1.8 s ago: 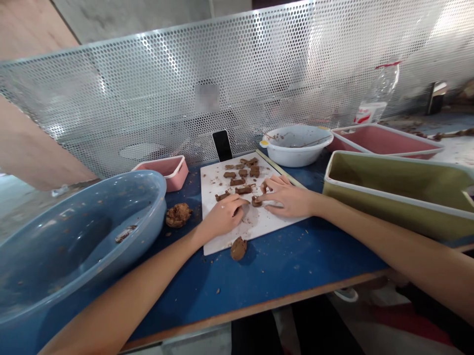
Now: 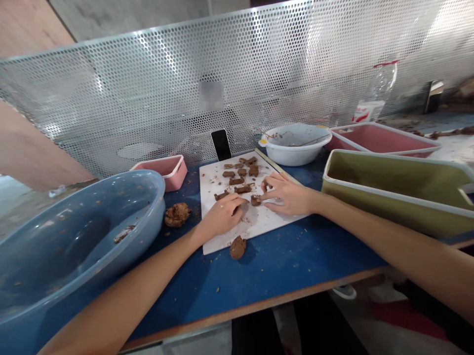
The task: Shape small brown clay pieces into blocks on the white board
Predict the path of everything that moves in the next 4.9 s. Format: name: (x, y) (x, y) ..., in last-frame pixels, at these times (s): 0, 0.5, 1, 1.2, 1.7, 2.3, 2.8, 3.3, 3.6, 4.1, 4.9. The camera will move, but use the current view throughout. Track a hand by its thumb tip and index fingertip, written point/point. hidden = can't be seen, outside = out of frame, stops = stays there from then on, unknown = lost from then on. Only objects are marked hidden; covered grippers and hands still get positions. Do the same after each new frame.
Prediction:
right hand: (264, 205)/(258, 204) (263, 203)/(252, 199) (262, 205)/(252, 199) (263, 204)/(251, 197) (264, 203)/(258, 201) (264, 204)/(257, 200) (262, 205)/(255, 204) (262, 205)/(254, 203) (262, 205)/(256, 205) (262, 203)/(256, 202) (264, 201)/(257, 199)

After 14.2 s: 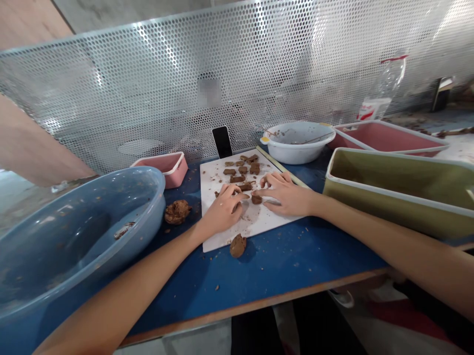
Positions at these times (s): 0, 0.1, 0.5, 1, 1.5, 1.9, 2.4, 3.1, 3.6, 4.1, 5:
right hand: (263, 202)/(254, 196) (263, 201)/(252, 194) (264, 200)/(259, 199) (263, 202)/(257, 200) (263, 202)/(257, 204) (266, 203)/(256, 204) (256, 203)/(256, 196) (253, 201)/(257, 199) (260, 204)/(258, 203) (263, 208)/(259, 204) (263, 205)/(264, 196)

